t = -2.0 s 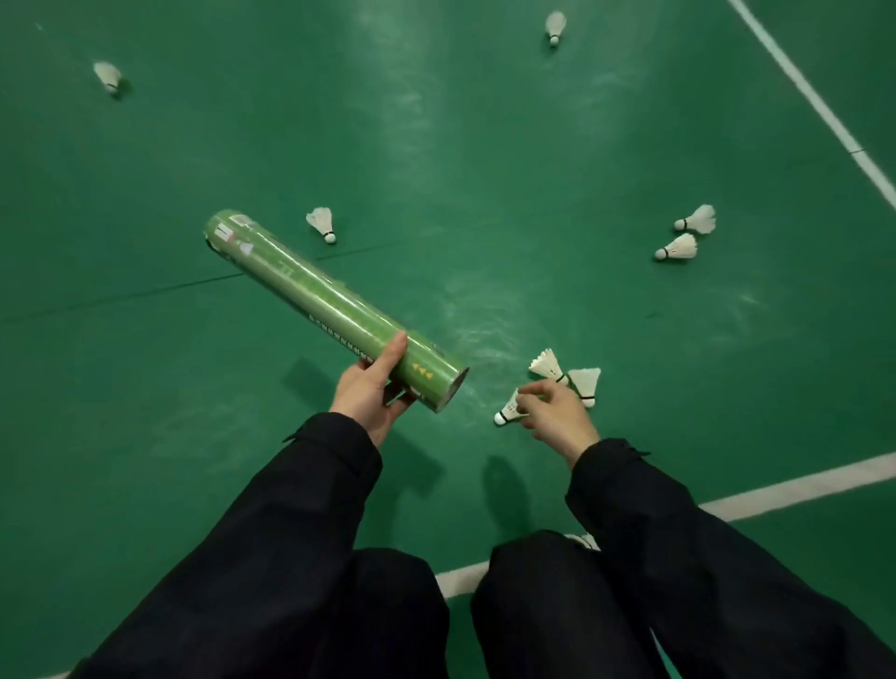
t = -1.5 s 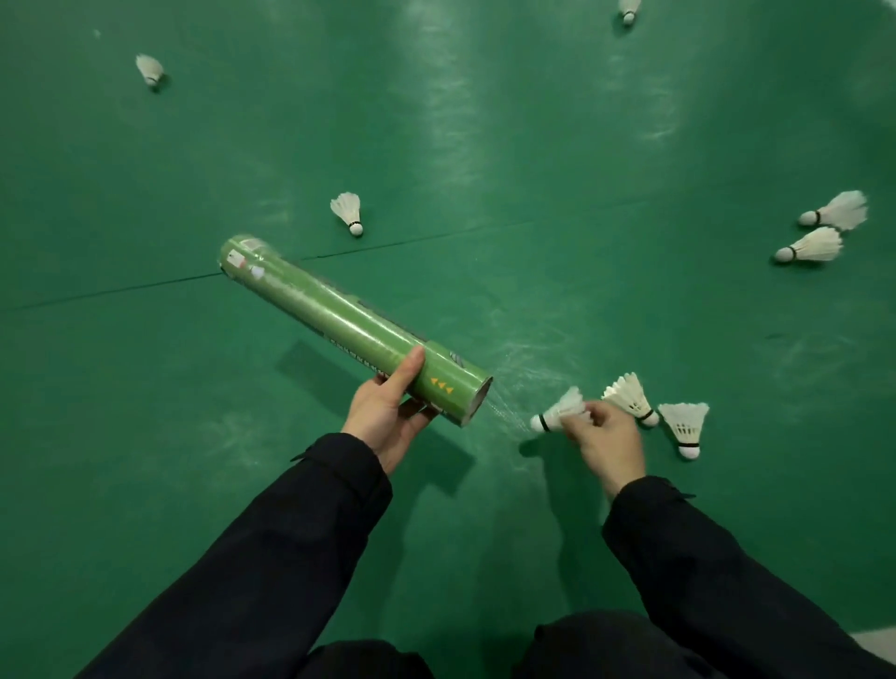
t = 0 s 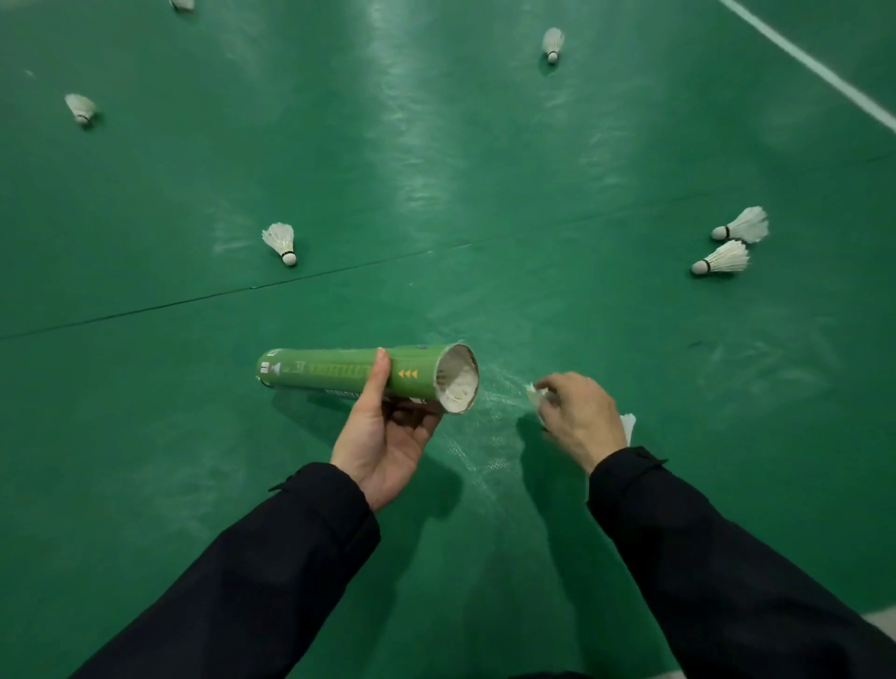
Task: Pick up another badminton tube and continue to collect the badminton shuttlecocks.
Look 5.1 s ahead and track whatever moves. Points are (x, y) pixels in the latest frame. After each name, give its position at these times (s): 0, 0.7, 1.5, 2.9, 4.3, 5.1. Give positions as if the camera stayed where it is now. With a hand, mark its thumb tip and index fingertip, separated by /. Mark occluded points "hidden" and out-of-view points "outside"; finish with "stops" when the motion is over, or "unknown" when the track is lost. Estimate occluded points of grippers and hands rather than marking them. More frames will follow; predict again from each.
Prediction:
green shuttlecock tube: (367, 374) (346, 375) (367, 374) (282, 364) (100, 218) (90, 204)
white shuttlecock: (281, 242) (281, 242) (281, 242) (281, 242) (274, 238) (195, 175)
left hand: (391, 354)/(419, 366) (373, 354)/(412, 369) (410, 368)/(446, 378) (320, 358)/(371, 367) (137, 195)/(176, 215) (111, 169)/(171, 202)
right hand: (545, 391)/(540, 384) (453, 427)/(422, 395) (517, 418)/(498, 417) (351, 442)/(335, 419) (261, 227)/(259, 211) (182, 187)/(180, 185)

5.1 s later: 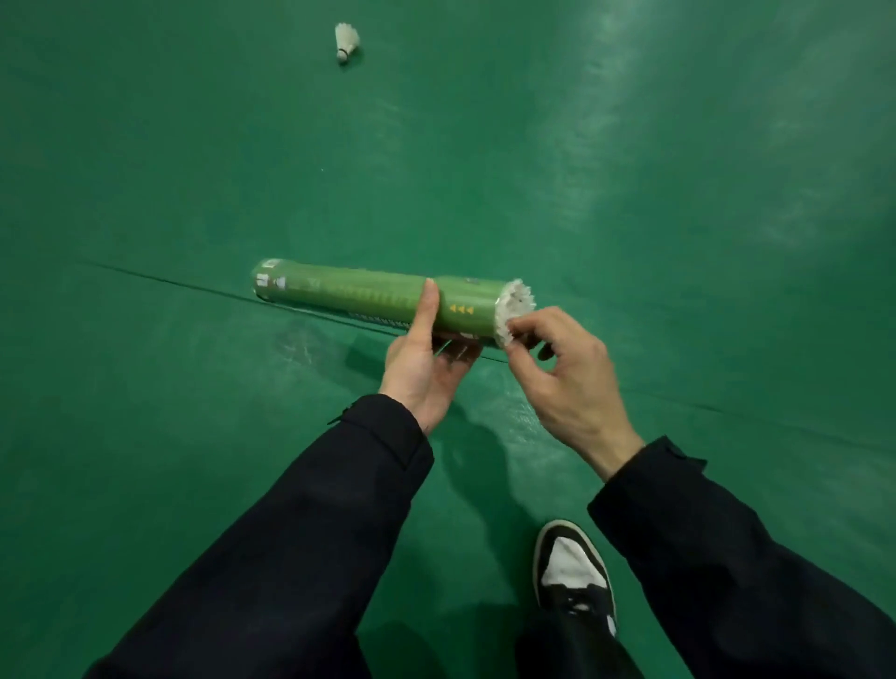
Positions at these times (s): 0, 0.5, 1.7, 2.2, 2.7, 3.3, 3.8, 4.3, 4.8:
green shuttlecock tube: (388, 298) (709, 532) outside outside outside outside outside outside outside
left hand: (435, 286)/(458, 302) (878, 678)/(840, 626) outside outside outside outside outside outside outside
right hand: (508, 346)/(501, 334) outside outside outside outside outside outside outside outside

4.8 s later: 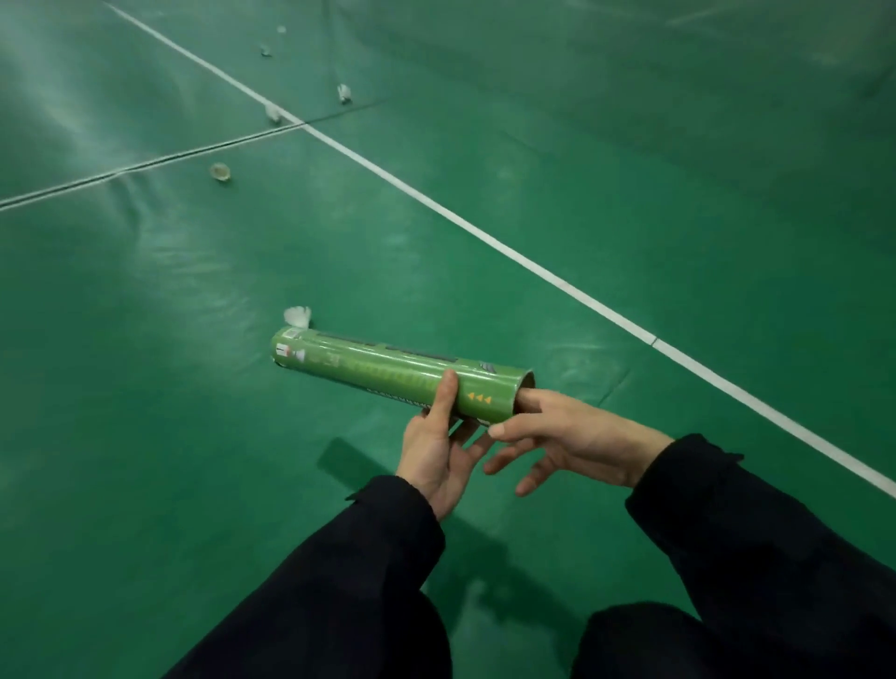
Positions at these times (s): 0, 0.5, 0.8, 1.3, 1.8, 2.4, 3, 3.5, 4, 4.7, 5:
green shuttlecock tube: (403, 375) (184, 345) (142, 319) (168, 324) (119, 357) (53, 366) outside outside outside outside outside
white shuttlecock: (297, 318) (297, 318) (298, 318) (300, 319) (272, 304) hidden hidden hidden hidden hidden hidden
left hand: (454, 377)/(476, 390) (251, 319)/(281, 332) (209, 299)/(230, 314) (215, 299)/(229, 321) (161, 326)/(177, 337) (99, 336)/(131, 348) outside/(23, 64) outside outside outside outside
right hand: (489, 436)/(466, 410) (349, 342)/(331, 328) (302, 290)/(298, 296) (289, 308)/(287, 295) (271, 292)/(272, 294) (167, 351)/(134, 353) outside outside outside outside outside

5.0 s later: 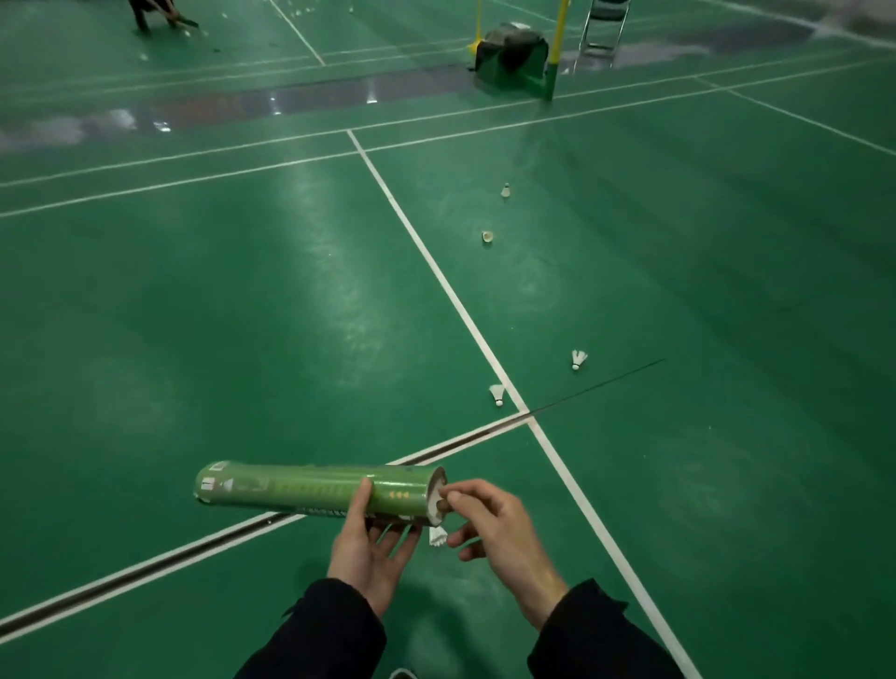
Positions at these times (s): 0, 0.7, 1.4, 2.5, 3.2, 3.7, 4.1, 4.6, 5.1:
green shuttlecock tube: (321, 490) (348, 517) (349, 503) (449, 395) (609, 283) (569, 259) (568, 229) (558, 258) (519, 334)
white shuttlecock: (438, 535) (438, 535) (432, 519) (520, 397) (689, 303) hidden hidden hidden hidden
left hand: (373, 486)/(392, 490) (377, 515)/(380, 519) (373, 501)/(377, 502) (464, 389)/(486, 397) (633, 281)/(637, 301) (598, 264)/(612, 284) (596, 228)/(601, 254) (576, 257)/(581, 273) (535, 338)/(535, 342)
right hand: (452, 499)/(441, 501) (451, 538)/(441, 535) (442, 523)/(429, 501) (514, 398)/(531, 372) (696, 319)/(665, 294) (627, 265)/(619, 258) (611, 240)/(602, 236) (602, 263)/(593, 260) (571, 353)/(572, 345)

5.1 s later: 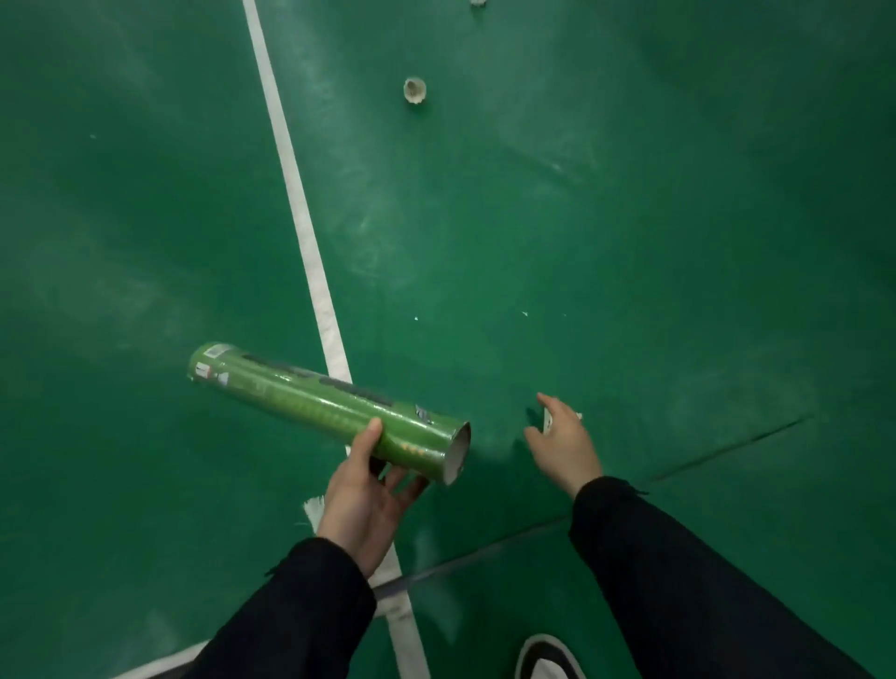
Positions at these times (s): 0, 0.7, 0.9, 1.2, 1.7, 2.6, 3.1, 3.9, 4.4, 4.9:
green shuttlecock tube: (330, 409) (368, 421) (356, 428) (299, 445) (144, 504) (41, 614) (90, 566) (147, 536) (147, 516) (138, 537)
white shuttlecock: (552, 419) (509, 437) (488, 436) hidden hidden hidden hidden hidden hidden hidden
white shuttlecock: (314, 512) (314, 512) (314, 512) (314, 512) (319, 523) (328, 542) (259, 514) hidden hidden hidden
left hand: (381, 426)/(396, 423) (416, 419)/(436, 423) (404, 427)/(429, 429) (353, 454)/(387, 450) (196, 498)/(256, 471) (101, 587)/(150, 562) (143, 535)/(191, 519) (198, 511)/(251, 496) (209, 517)/(265, 494) (197, 519)/(247, 500)
right hand: (531, 431)/(540, 396) (516, 478)/(517, 473) (475, 508)/(451, 463) (401, 554)/(359, 502) (259, 586)/(229, 545) (326, 558)/(321, 514) (248, 554)/(239, 539) (257, 581)/(249, 518) (263, 617)/(214, 581) (263, 595)/(231, 561)

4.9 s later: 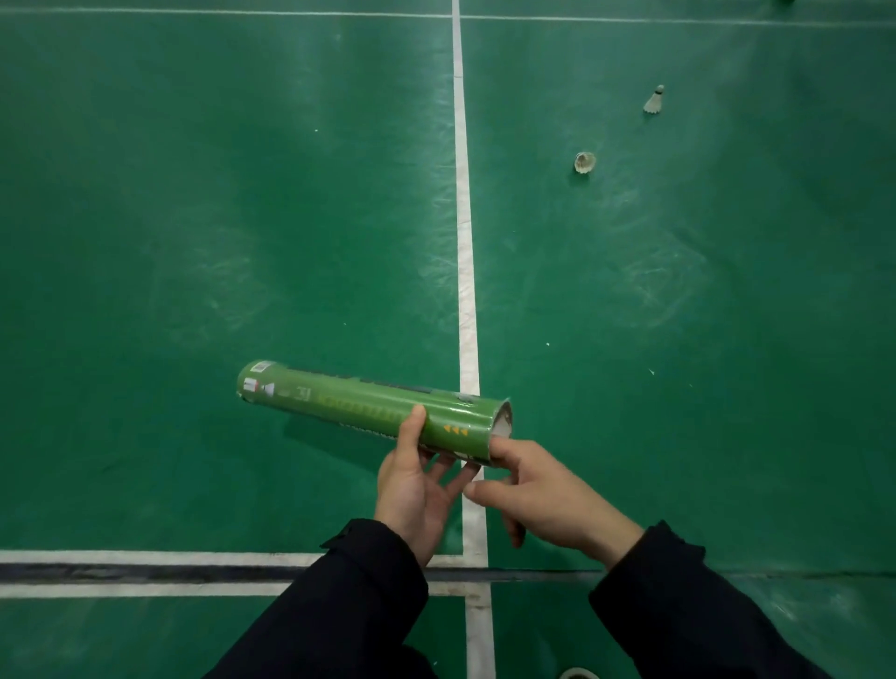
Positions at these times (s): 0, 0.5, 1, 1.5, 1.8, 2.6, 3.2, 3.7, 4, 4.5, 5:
green shuttlecock tube: (374, 407) (401, 379) outside outside outside outside (540, 53) outside outside outside outside
white shuttlecock: (584, 162) (584, 162) (584, 162) (584, 162) (584, 162) (584, 162) (599, 123) outside outside hidden hidden
left hand: (426, 409)/(450, 415) (449, 391)/(471, 400) outside/(819, 43) outside outside outside/(572, 29) (563, 54)/(560, 79) outside outside outside outside
right hand: (467, 486)/(447, 450) (504, 450)/(476, 417) outside outside outside (631, 42)/(622, 44) (608, 109)/(603, 107) outside outside outside outside

